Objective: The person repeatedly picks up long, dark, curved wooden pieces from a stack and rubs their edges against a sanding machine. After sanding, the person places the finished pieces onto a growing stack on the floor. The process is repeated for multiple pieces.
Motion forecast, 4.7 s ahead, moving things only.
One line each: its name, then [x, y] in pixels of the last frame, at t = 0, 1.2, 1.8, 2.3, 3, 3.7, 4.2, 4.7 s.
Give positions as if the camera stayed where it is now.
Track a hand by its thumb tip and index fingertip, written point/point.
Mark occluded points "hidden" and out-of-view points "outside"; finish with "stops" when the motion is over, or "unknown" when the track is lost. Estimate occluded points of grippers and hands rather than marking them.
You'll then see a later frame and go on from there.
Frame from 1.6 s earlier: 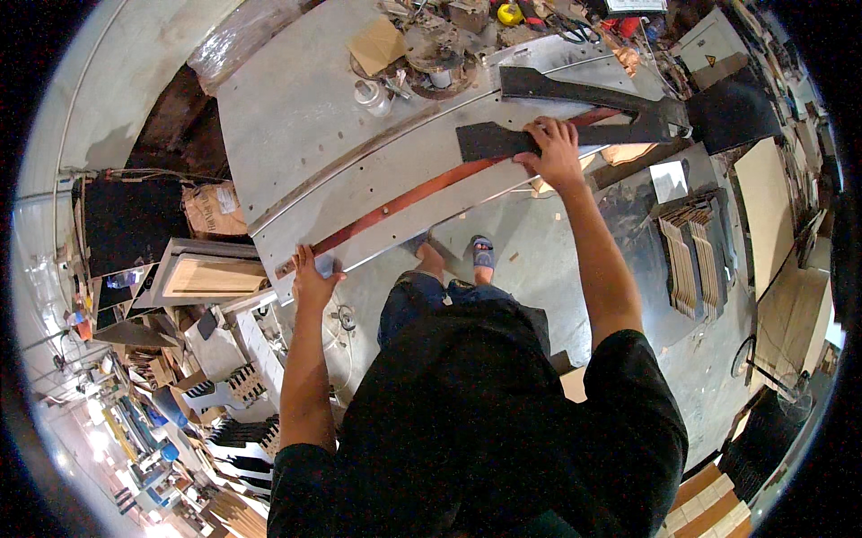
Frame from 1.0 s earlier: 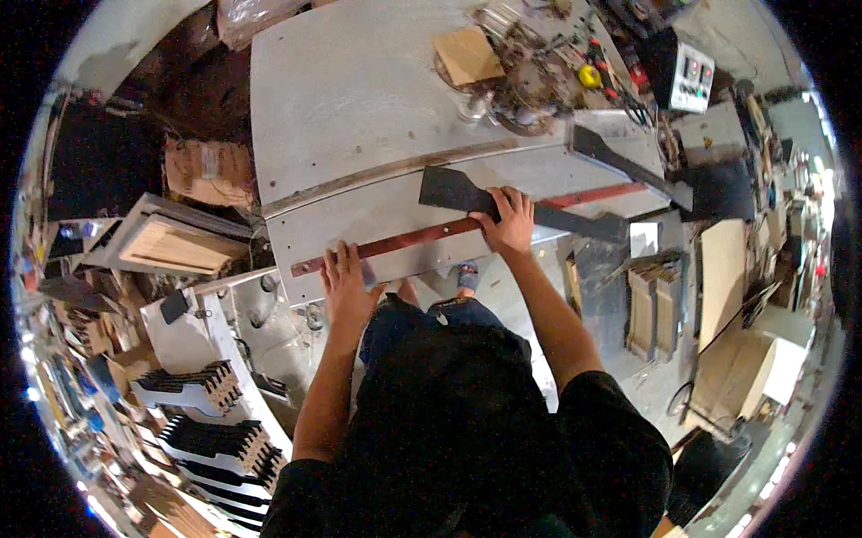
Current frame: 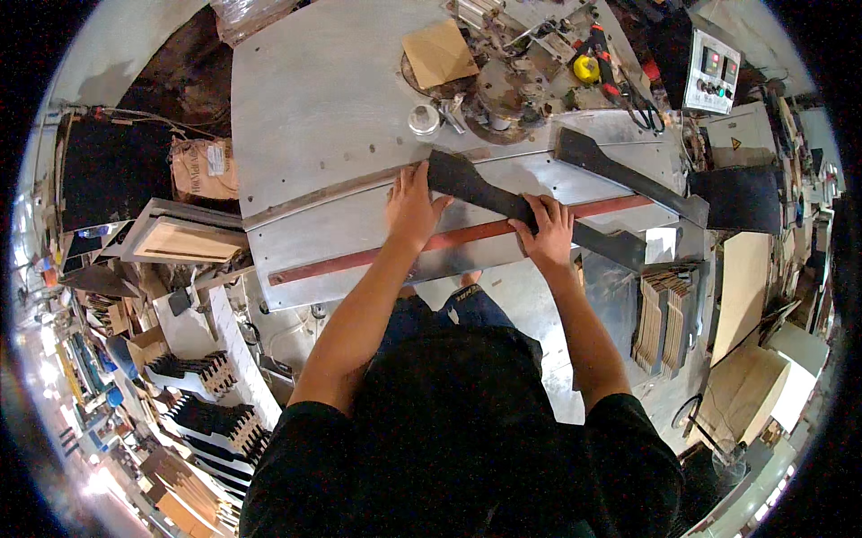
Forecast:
long black curved wooden piece: [541, 215] [551, 211] [509, 196] [495, 194] [452, 173] [422, 164] [405, 158] [383, 155]
left hand: [449, 200]/[423, 159] [456, 195]/[433, 161] [411, 187]/[404, 134] [406, 179]/[406, 150] [402, 173]/[398, 152] [376, 168]/[367, 149] [402, 172]/[399, 144] [380, 170]/[381, 141]
right hand: [513, 221]/[528, 194] [499, 205]/[510, 179] [462, 200]/[479, 172] [435, 192]/[469, 168] [450, 190]/[469, 162] [447, 185]/[466, 146] [435, 181]/[464, 158] [472, 189]/[507, 175]

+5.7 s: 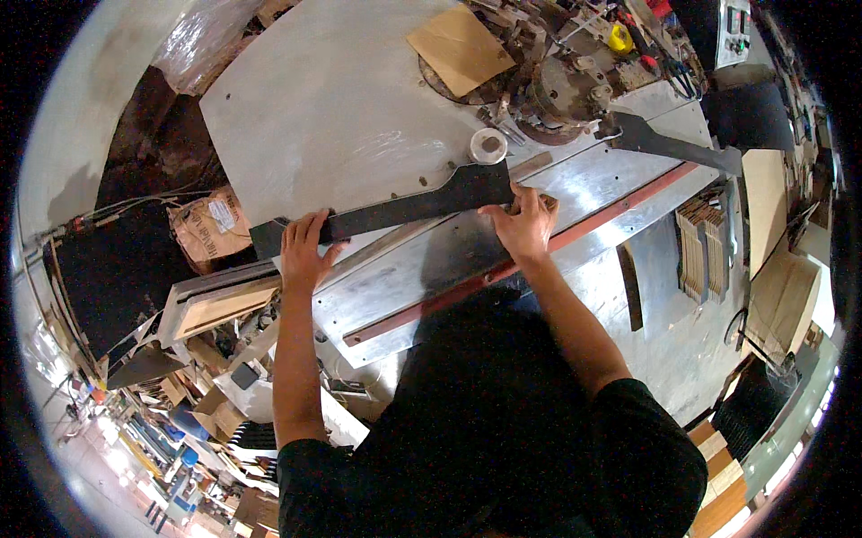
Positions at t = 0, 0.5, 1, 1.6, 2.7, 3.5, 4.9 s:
long black curved wooden piece: [377, 217] [344, 237] [277, 386] [281, 474] [272, 449] [279, 456] hidden
left hand: [346, 244]/[325, 211] [336, 262]/[313, 239] [327, 386]/[314, 388] [274, 449]/[276, 451] [267, 430]/[267, 433] [258, 435]/[254, 449] [550, 226]/[535, 198]
right hand: [482, 208]/[513, 184] [450, 184]/[473, 158] [402, 313]/[393, 307] [373, 303]/[366, 295] [391, 286]/[385, 276] [386, 307]/[381, 294] [710, 33]/[727, 26]

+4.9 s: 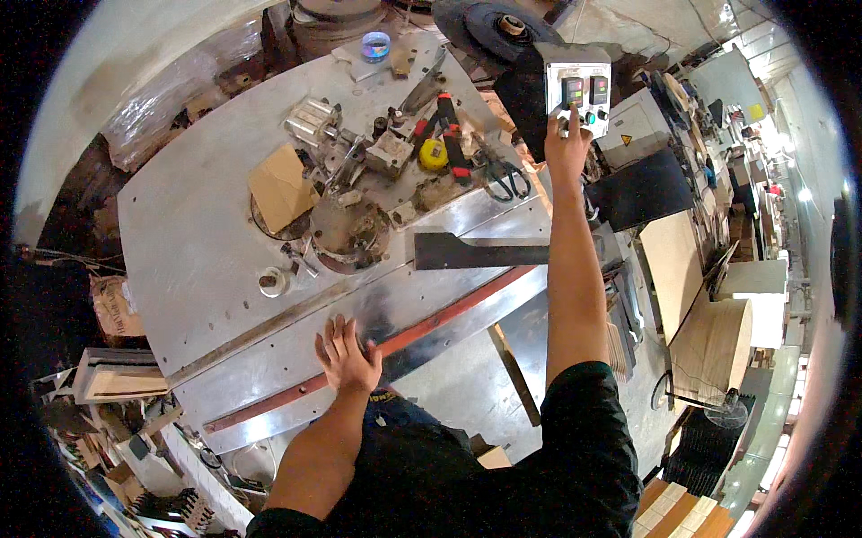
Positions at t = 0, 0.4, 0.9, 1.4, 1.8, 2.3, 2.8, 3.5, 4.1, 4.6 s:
long black curved wooden piece: [519, 254] [519, 254] [514, 256] [502, 294] [495, 307] [435, 330] [406, 336] [430, 310] [434, 302] [422, 300]
left hand: [369, 344]/[350, 319] [362, 341]/[346, 318] [364, 335]/[345, 313] [354, 326]/[339, 299] [353, 333]/[335, 303] [357, 339]/[329, 308] [333, 347]/[336, 329] [348, 311]/[310, 289] [345, 313]/[306, 292] [325, 320]/[294, 300]
right hand: [552, 118]/[574, 103] [546, 146]/[565, 123] [495, 263]/[507, 236] [462, 288]/[484, 262] [453, 303]/[474, 277] [405, 325]/[424, 296] [404, 325]/[421, 296] [409, 314]/[420, 281] [392, 312]/[391, 284] [378, 314]/[375, 285]

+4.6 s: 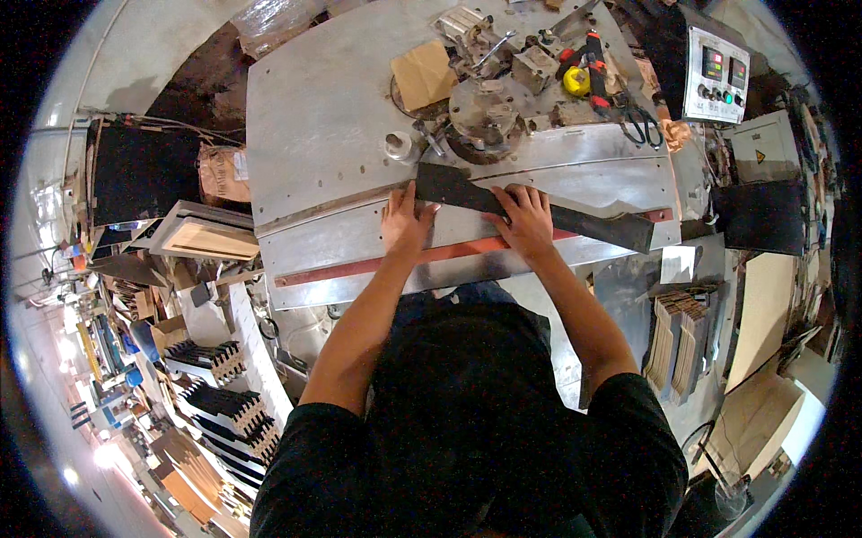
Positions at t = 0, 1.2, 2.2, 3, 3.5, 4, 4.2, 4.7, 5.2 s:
long black curved wooden piece: [536, 213] [467, 195] [421, 185] [393, 176] [373, 177] [351, 191] [345, 198] [328, 197] [272, 224]
left hand: [436, 208]/[412, 181] [393, 194]/[389, 163] [365, 184]/[364, 165] [383, 187]/[391, 160] [359, 189]/[365, 160] [376, 207]/[382, 178] [390, 212]/[395, 179] [301, 213]/[297, 186] [269, 248]/[260, 236]
right hand: [489, 215]/[496, 187] [438, 207]/[465, 183] [451, 209]/[470, 186] [444, 205]/[473, 184] [465, 210]/[499, 186] [441, 216]/[470, 186] [434, 213]/[462, 182] [413, 206]/[438, 182] [327, 197]/[337, 171]

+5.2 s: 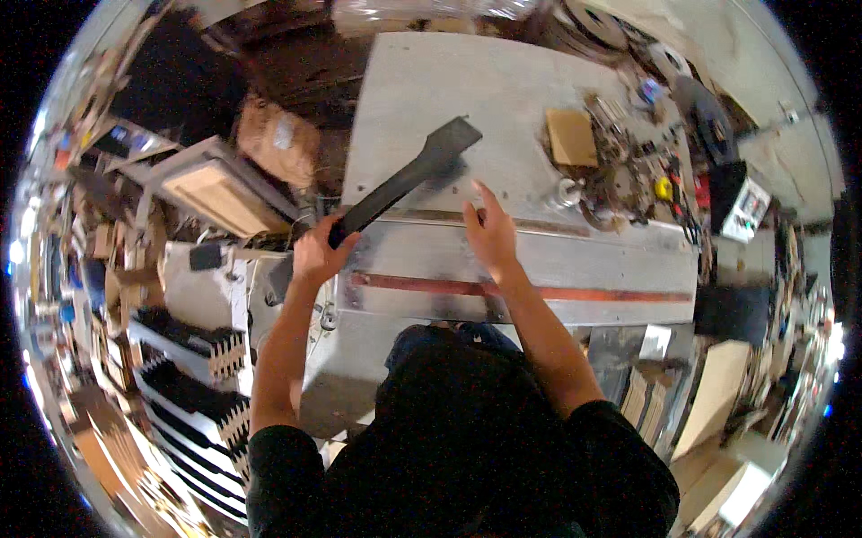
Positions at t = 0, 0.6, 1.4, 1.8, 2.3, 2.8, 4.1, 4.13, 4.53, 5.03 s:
long black curved wooden piece: [366, 210] [282, 277] [207, 363] [181, 388] [151, 391] [106, 301] [165, 336] [166, 337] stops
left hand: [355, 235]/[341, 218] [278, 321]/[324, 302] [192, 384]/[206, 358] [174, 405]/[179, 380] [143, 413]/[143, 384] [137, 361]/[127, 361] [213, 358]/[187, 362] [215, 358]/[187, 363] [232, 355]/[198, 357] [228, 360]/[198, 360]
right hand: [465, 206]/[476, 184] [404, 306]/[387, 315] [280, 356]/[275, 396] [219, 376]/[235, 412] [191, 369]/[207, 382] [141, 256]/[147, 263] [181, 347]/[178, 324] stops

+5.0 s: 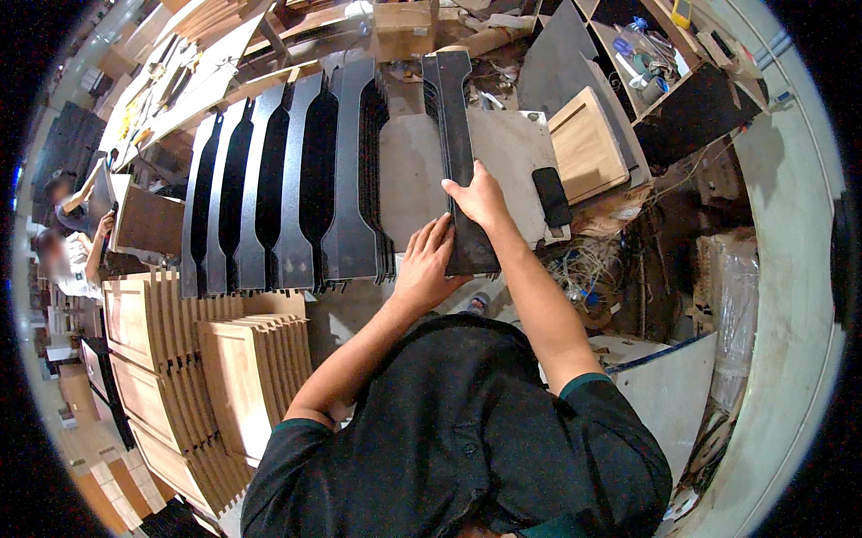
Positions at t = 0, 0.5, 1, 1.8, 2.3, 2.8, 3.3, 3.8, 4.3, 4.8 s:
long black curved wooden piece: [459, 159] [463, 159] [463, 159] [465, 153] [447, 156] [422, 159] [419, 170] [408, 166] stops
stack of black curved wooden pieces: [450, 161] [450, 161] [450, 161] [457, 165] [442, 167] [419, 167] [416, 178] [405, 173] stops
left hand: [465, 277]/[451, 224] [438, 296]/[414, 270] [439, 274]/[456, 277] [437, 295]/[454, 284] [453, 295]/[462, 295] [403, 290]/[428, 273] [404, 293]/[423, 276] [406, 290]/[418, 277] [432, 323]/[443, 321] [465, 417]/[485, 398]
right hand: [444, 182]/[476, 162] [490, 156]/[481, 170] [515, 149]/[500, 170] [462, 100]/[460, 100] [459, 91]/[449, 95] [441, 85]/[429, 93] [443, 85]/[429, 91] [445, 97]/[432, 100] [494, 259]/[491, 254] [484, 413]/[485, 382]

